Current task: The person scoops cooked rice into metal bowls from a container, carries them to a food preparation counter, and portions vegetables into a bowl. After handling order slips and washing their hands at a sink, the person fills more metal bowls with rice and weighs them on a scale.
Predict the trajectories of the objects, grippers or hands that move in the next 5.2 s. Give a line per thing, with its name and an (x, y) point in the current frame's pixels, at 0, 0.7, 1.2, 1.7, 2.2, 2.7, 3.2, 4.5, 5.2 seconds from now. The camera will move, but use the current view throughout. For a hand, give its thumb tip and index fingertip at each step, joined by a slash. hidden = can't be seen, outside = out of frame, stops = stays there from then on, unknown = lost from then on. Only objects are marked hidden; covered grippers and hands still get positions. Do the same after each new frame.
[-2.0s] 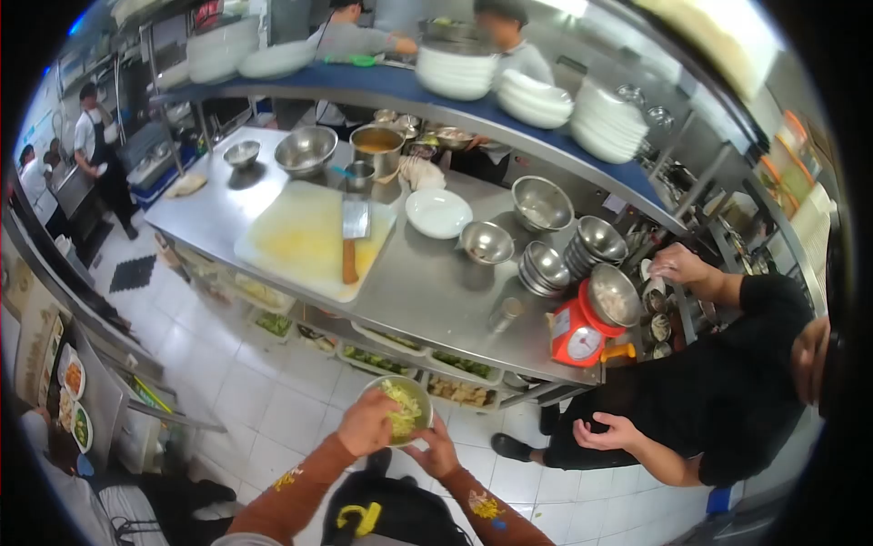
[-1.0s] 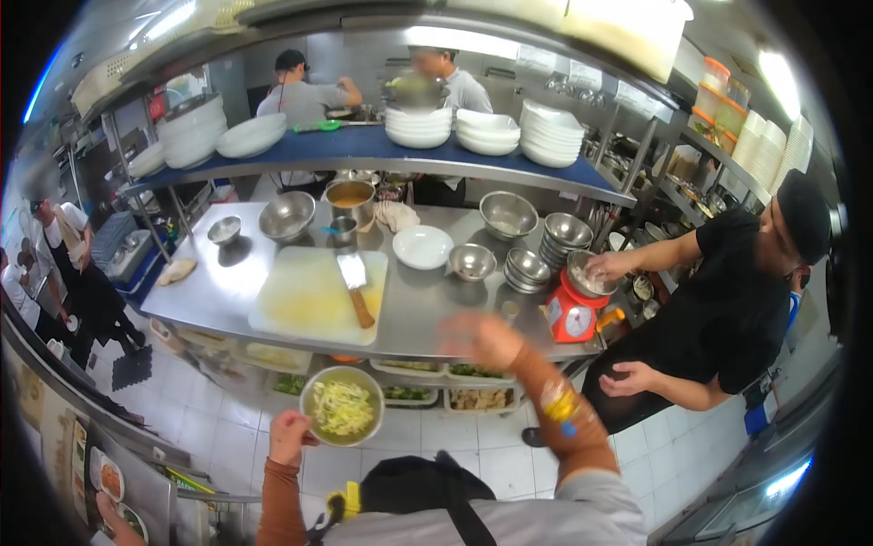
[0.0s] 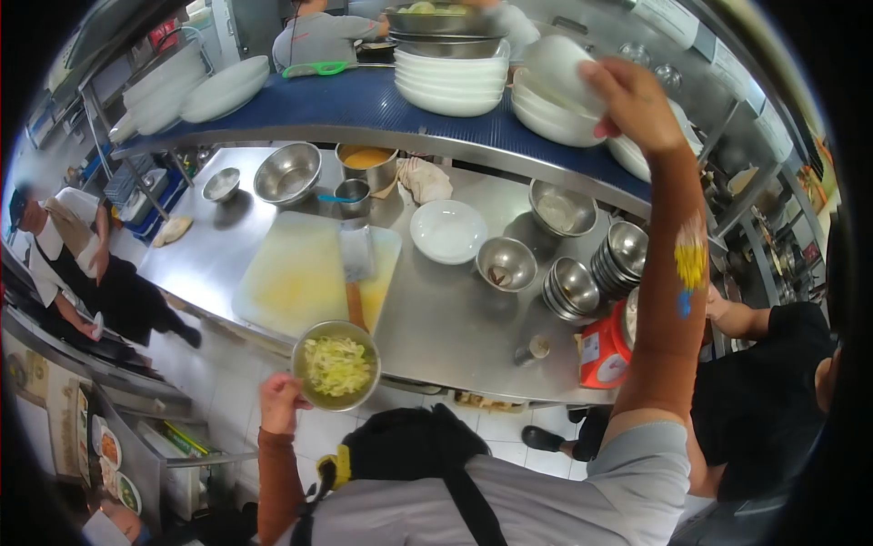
metal bowl of chopped vegetables: (336, 366) (349, 319) (397, 251) (449, 219) (489, 196) stops
white squarish dish: (565, 74) hidden hidden (486, 210) stops
round white plate: (447, 232) (447, 232) (447, 232) (447, 232) (447, 232) (447, 232) (447, 232) (447, 232) (441, 255)
left hand: (296, 380)/(298, 385) (310, 320)/(309, 328) (360, 250)/(359, 256) (472, 186)/(475, 190) (451, 336)/(453, 331) (450, 347)/(454, 341) (482, 388)/(486, 384) (462, 346)/(449, 302) (421, 325)/(425, 286)
right hand: (589, 68)/(591, 91) (486, 197)/(495, 192) (436, 262)/(443, 255) (464, 356)/(469, 342) (495, 385)/(496, 377) (476, 397)/(477, 390) (509, 436)/(511, 427) (585, 536)/(586, 530) (524, 535)/(527, 529)

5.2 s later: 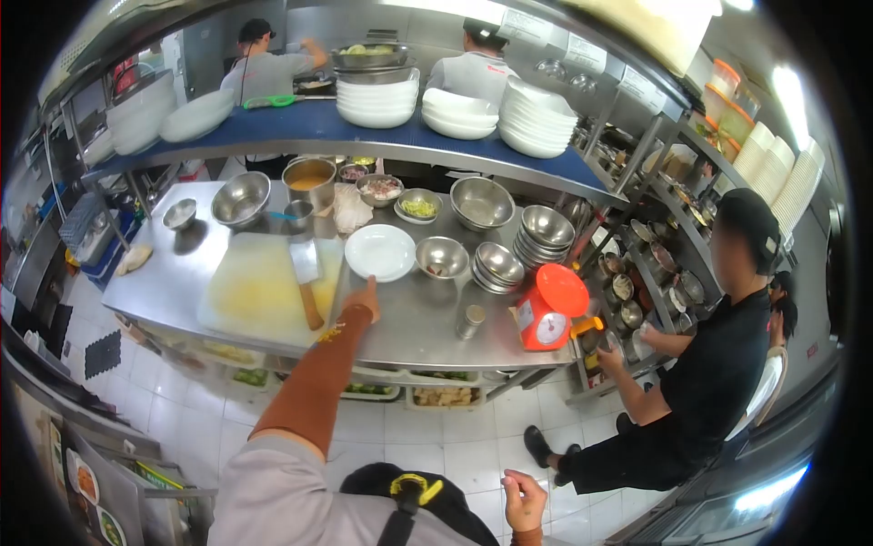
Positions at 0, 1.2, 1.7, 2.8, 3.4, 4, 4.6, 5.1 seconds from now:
round white plate: (381, 253) (372, 292) (378, 284) (384, 298) (391, 303) (384, 322) (309, 255) (199, 95)
left hand: (370, 310)/(369, 277) (308, 465)/(287, 439) (260, 494)/(238, 481) (224, 443)/(213, 437) (183, 398)/(176, 395) (183, 404)/(180, 394) (180, 406)/(189, 396) (188, 434)/(186, 428)
right hand: (509, 480)/(511, 475) (383, 350)/(393, 310) (370, 343)/(379, 309) (352, 351)/(371, 332) (348, 351)/(366, 338) (352, 355)/(367, 355) (268, 311)/(269, 297) (154, 120)/(171, 105)

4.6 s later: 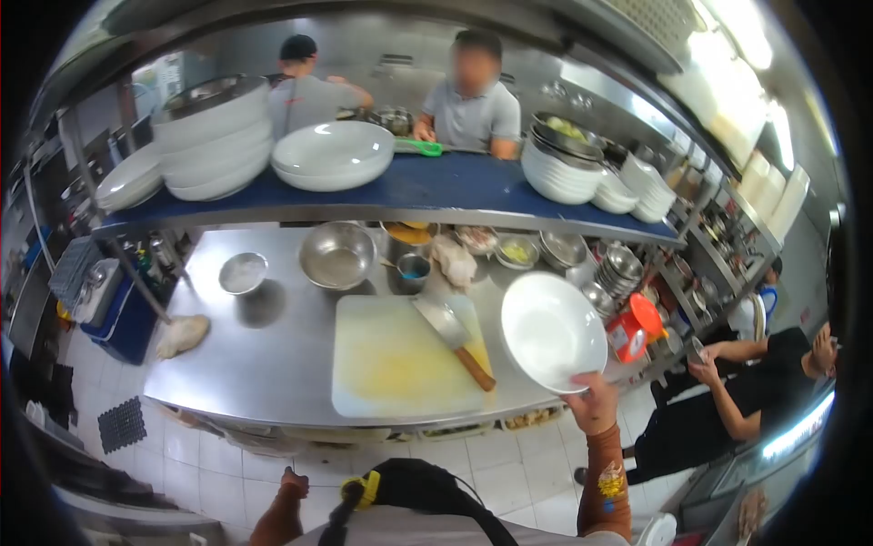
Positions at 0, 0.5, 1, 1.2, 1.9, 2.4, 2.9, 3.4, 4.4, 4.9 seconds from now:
round white plate: (552, 332) (355, 127) (327, 141) (331, 141) (331, 141) (331, 141) hidden hidden hidden hidden
left hand: (288, 499)/(294, 485) (308, 527)/(301, 520) (310, 540)/(306, 539) (303, 517)/(300, 516) (381, 500)/(378, 490) (519, 454)/(511, 437) (565, 446)/(562, 437) (609, 445)/(606, 434) (633, 436)/(630, 436) (649, 458)/(646, 458)
right hand: (560, 392)/(574, 380) (372, 160)/(397, 141) (329, 158)/(352, 130) (328, 391)/(323, 354) outside outside outside outside (631, 545)/outside (701, 510)/(698, 513)

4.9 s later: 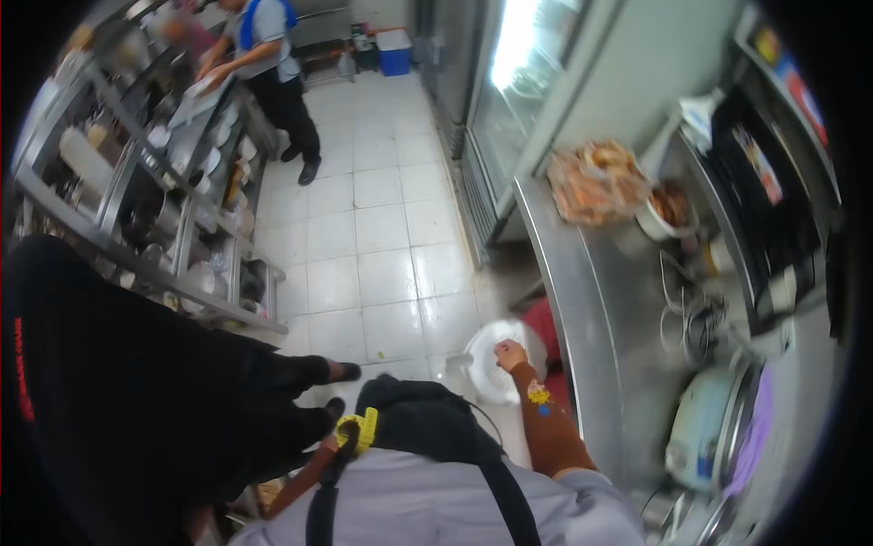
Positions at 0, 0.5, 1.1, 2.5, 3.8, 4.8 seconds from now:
left hand: (337, 451)/(336, 451) (330, 289)/(326, 295) (336, 162)/(329, 167) (322, 40)/(323, 41) (303, 1)/(303, 1) outside/(295, 0)
right hand: (493, 350)/(495, 350) (497, 294)/(498, 298) (464, 178)/(466, 180) (404, 41)/(406, 42) (348, 32)/(348, 33) (338, 36)/(340, 38)

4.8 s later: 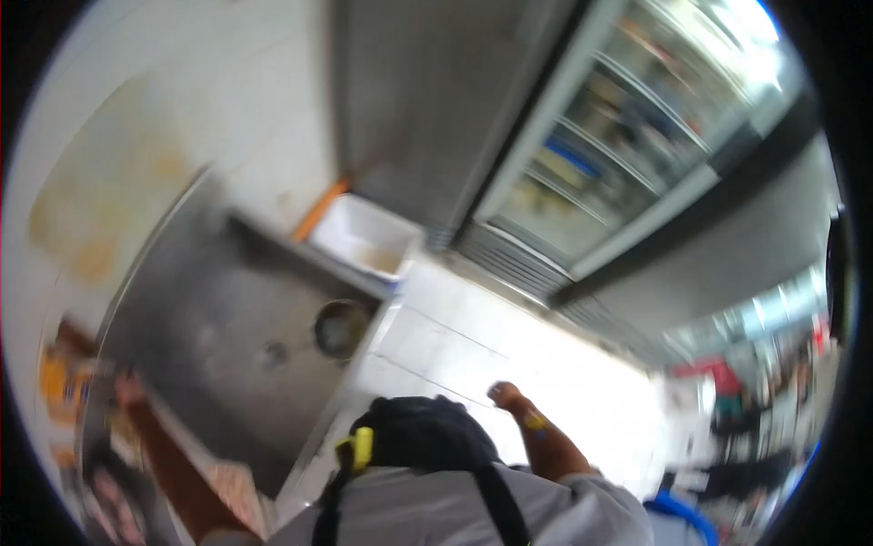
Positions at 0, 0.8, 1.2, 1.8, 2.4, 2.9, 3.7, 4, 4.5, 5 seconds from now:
left hand: (136, 368)/(133, 366) (493, 292)/(497, 287) (523, 325)/(521, 325) (646, 324)/(645, 323) (650, 340)/(648, 343) (673, 351)/(670, 351) (688, 358)/(687, 356) (698, 372)/(696, 371) (705, 389)/(703, 387) (723, 411)/(722, 411)
right hand: (488, 397)/(491, 395) (535, 431)/(530, 438) (563, 446)/(556, 451) (603, 455)/(602, 455) (629, 469)/(626, 472) (676, 440)/(672, 443) (674, 459)/(672, 460) (703, 441)/(701, 443) (690, 467)/(687, 469) (691, 461)/(689, 463)

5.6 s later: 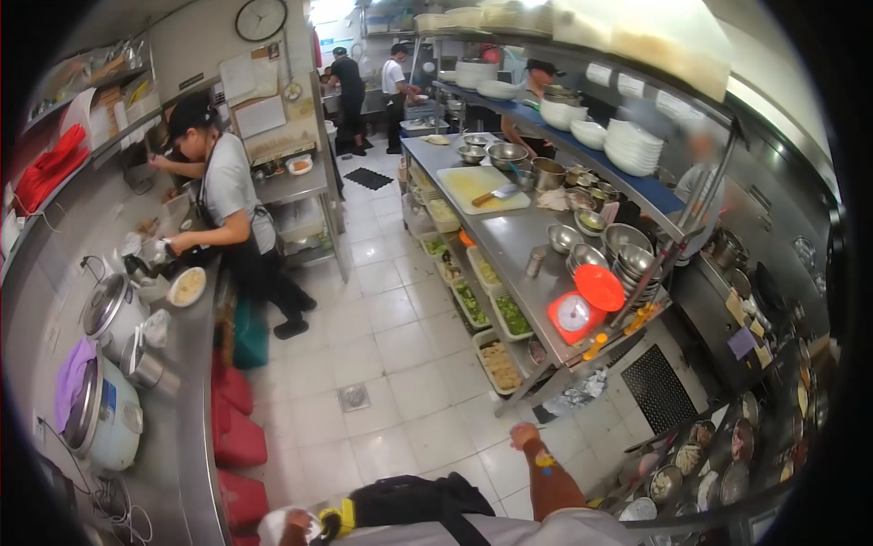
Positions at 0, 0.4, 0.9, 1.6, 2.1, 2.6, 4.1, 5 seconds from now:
white paper order slip: (161, 250) (161, 250) (161, 250) (161, 250) (161, 250) (161, 250) outside hidden
left hand: (314, 522)/(312, 520) (303, 519)/(302, 517) (291, 472)/(292, 471) (269, 394)/(251, 387) (201, 261)/(201, 271) (213, 240)/(229, 255) outside unknown
right hand: (509, 438)/(510, 438) (482, 470)/(483, 465) (483, 473)/(484, 472) (511, 482)/(514, 478) (510, 469)/(509, 471) (491, 478)/(492, 479) outside unknown

